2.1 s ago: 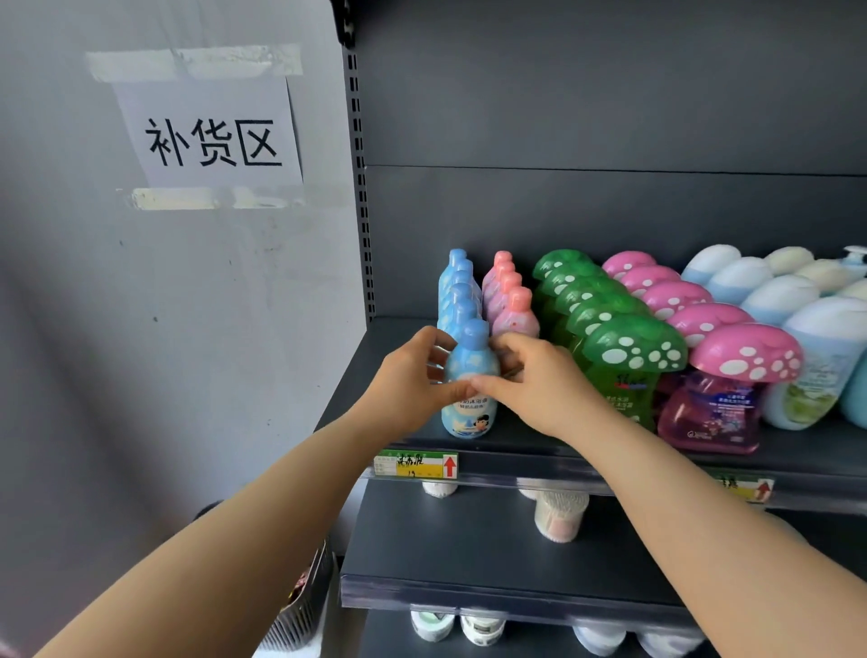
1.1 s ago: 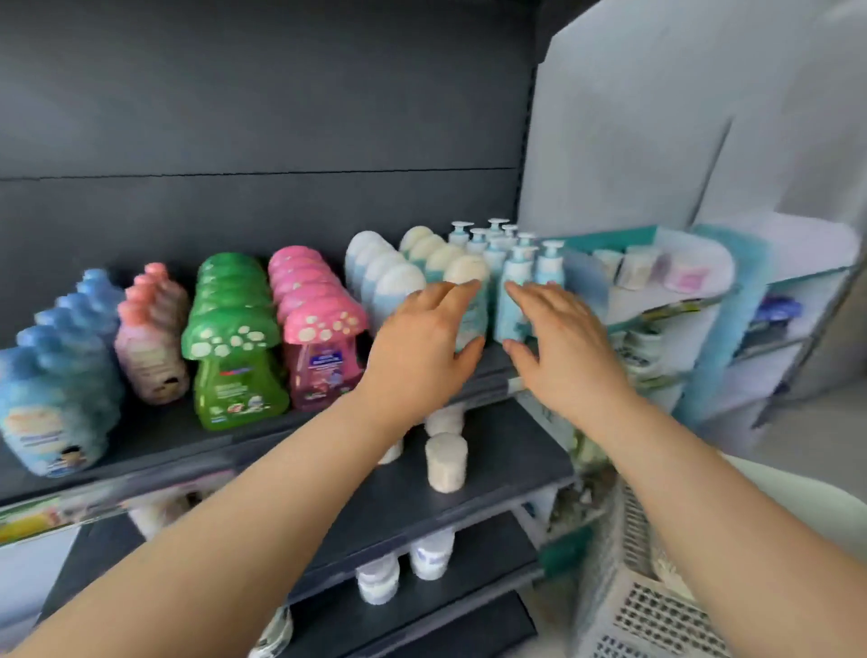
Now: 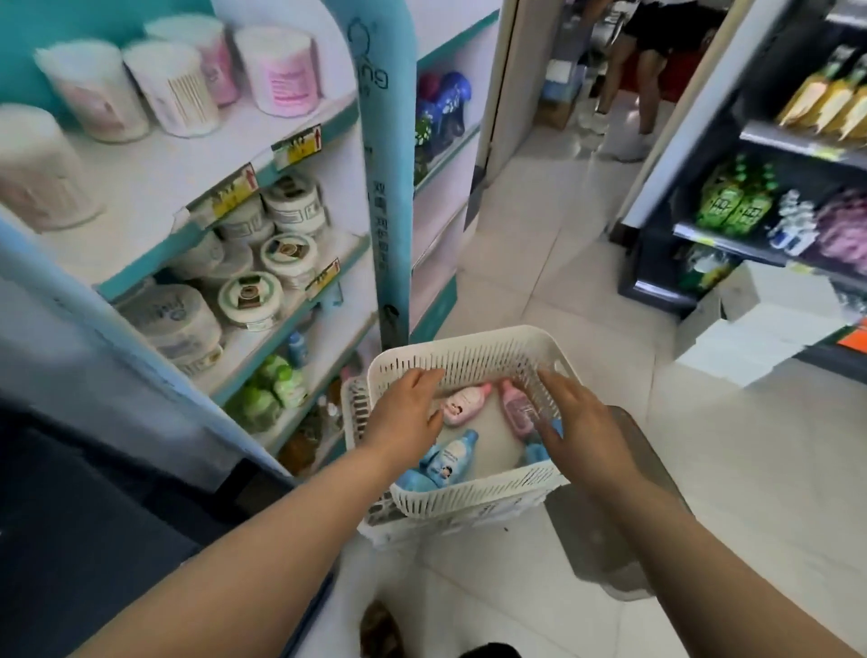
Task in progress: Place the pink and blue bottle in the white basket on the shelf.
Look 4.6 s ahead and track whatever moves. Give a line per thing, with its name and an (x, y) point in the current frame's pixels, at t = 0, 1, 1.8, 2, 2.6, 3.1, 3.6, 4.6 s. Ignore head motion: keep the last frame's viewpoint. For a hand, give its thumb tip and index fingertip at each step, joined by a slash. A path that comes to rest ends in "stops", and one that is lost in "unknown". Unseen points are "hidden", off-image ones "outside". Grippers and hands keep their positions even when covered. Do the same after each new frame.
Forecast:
small pink bottle: (465, 403) (474, 398) (412, 334) (353, 333) hidden hidden hidden hidden
small pink bottle: (519, 408) (500, 399) (482, 328) (437, 328) hidden hidden hidden hidden
left hand: (442, 405)/(442, 364) (473, 412)/(461, 388) (434, 351)/(397, 327) (382, 339)/(337, 325) unknown
right hand: (535, 410)/(540, 367) (511, 407)/(509, 381) (461, 313)/(464, 300) (407, 310)/(401, 299) unknown

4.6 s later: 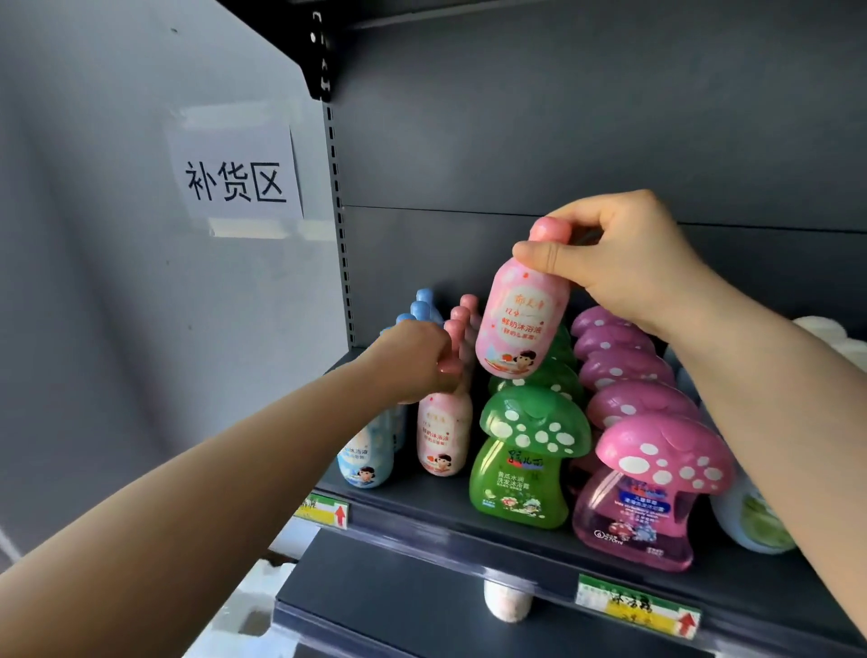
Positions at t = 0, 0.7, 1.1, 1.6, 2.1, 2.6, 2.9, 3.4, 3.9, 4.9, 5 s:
small pink bottle: (444, 421) (432, 395) stops
small pink bottle: (523, 304) (451, 364) (426, 447) stops
left hand: (457, 370)/(432, 367) (412, 346)/(415, 325) (392, 368)/(395, 349) (398, 358)/(398, 338) (701, 417)/(694, 336) outside unknown
right hand: (511, 244)/(526, 233) (425, 312)/(448, 302) (392, 403)/(420, 391) (394, 402)/(424, 359) (771, 429)/(827, 342) unknown

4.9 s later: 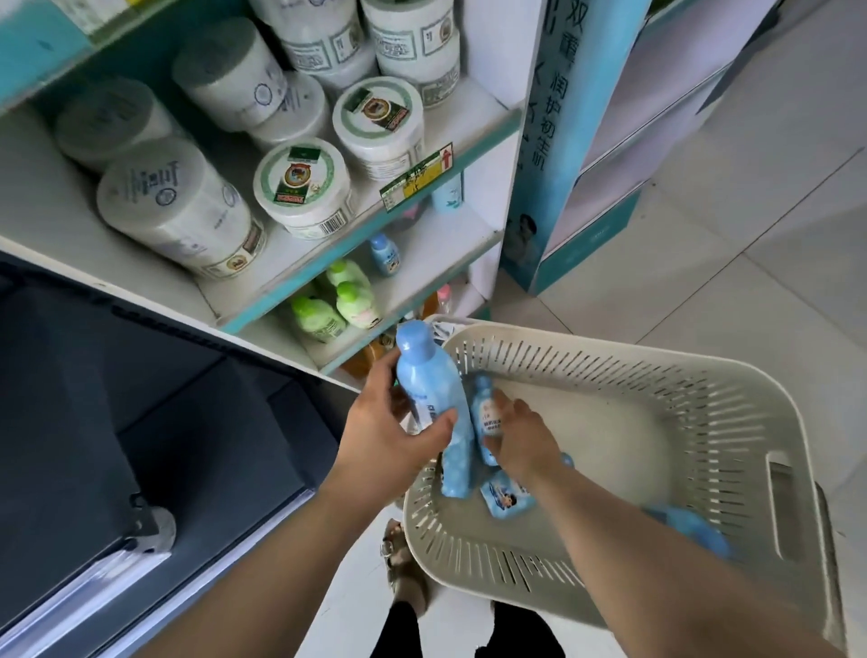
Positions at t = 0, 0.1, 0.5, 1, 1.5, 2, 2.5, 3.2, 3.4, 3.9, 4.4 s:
small blue bottle: (429, 381) (431, 381) (434, 383) (437, 388) (393, 403) hidden hidden hidden hidden hidden hidden
small blue bottle: (486, 418) (487, 415) (545, 403) (526, 416) (549, 374) outside hidden hidden hidden hidden hidden
left hand: (455, 415)/(417, 359) (457, 419)/(421, 363) (465, 419)/(425, 360) (464, 421)/(427, 364) (410, 389)/(423, 357) unknown
right hand: (486, 435)/(495, 384) (478, 434)/(496, 379) (505, 434)/(514, 402) (546, 426)/(537, 393) (551, 415)/(523, 348) unknown

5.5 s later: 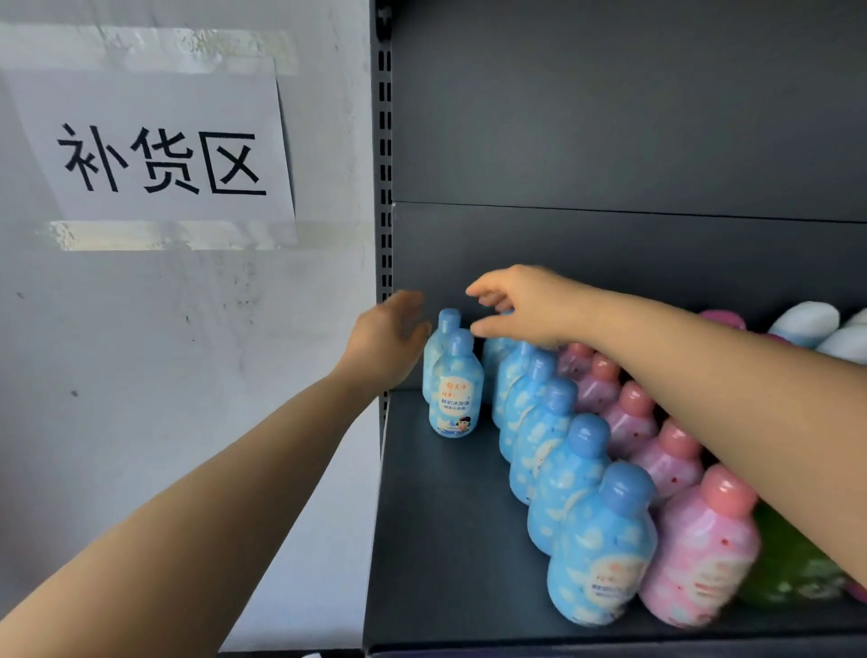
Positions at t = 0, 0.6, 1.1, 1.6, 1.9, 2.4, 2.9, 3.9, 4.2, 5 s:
left hand: (421, 325)/(420, 294) outside outside outside outside outside outside outside outside outside
right hand: (469, 331)/(465, 290) outside outside outside outside outside outside outside outside outside

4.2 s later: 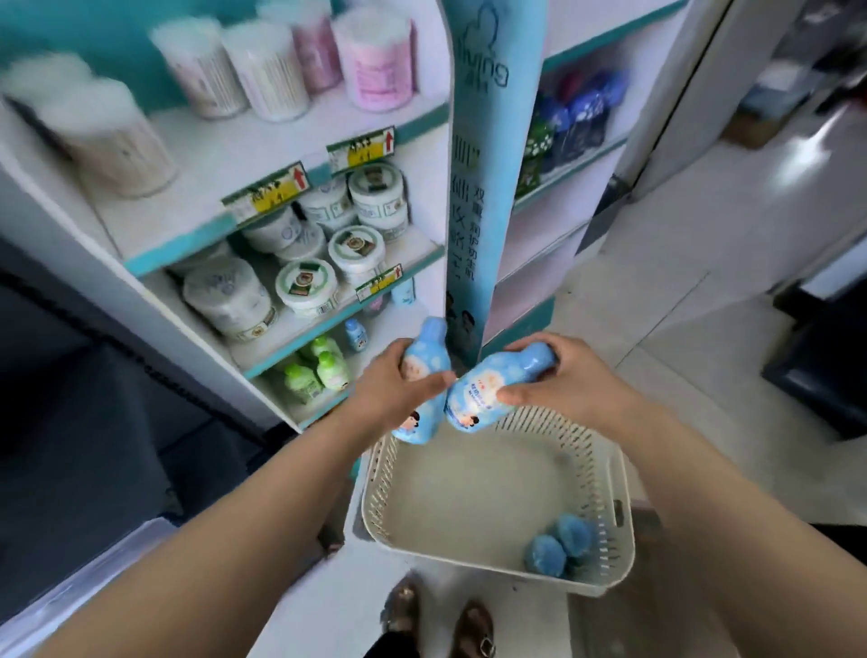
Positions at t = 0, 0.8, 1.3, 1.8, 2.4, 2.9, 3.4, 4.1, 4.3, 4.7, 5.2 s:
small blue bottle: (423, 384) outside hidden hidden hidden hidden hidden hidden hidden hidden hidden
small blue bottle: (494, 388) outside hidden hidden hidden hidden hidden hidden hidden hidden hidden
left hand: (455, 373)/(429, 349) outside unknown
right hand: (501, 402)/(506, 363) outside unknown

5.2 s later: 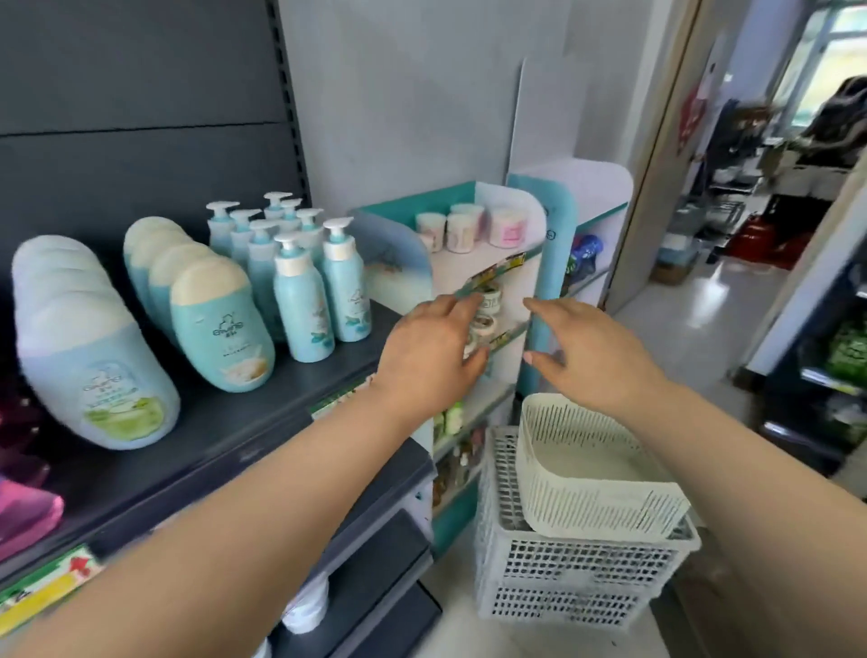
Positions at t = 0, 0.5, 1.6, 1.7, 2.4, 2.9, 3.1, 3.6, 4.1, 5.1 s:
small blue bottle: hidden hidden (655, 484) (653, 475) (596, 449) (587, 384) (579, 368) (554, 362) (407, 513) hidden
small blue bottle: hidden hidden (655, 498) (655, 498) (647, 495) (637, 387) (634, 360) (615, 333) (503, 455) hidden
left hand: (485, 341)/(476, 286) (568, 381)/(563, 353) (612, 474)/(609, 457) (615, 475)/(611, 457) (604, 460)/(591, 447) (599, 385)/(589, 381) (589, 365)/(580, 363) (587, 356)/(545, 364) (458, 501)/(407, 495) unknown
right hand: (528, 350)/(526, 294) (629, 402)/(633, 368) (666, 477)/(658, 479) (665, 471)/(657, 470) (659, 489)/(650, 489) (653, 383)/(647, 377) (642, 346)/(647, 349) (584, 300)/(617, 301) (435, 405)/(481, 375) unknown

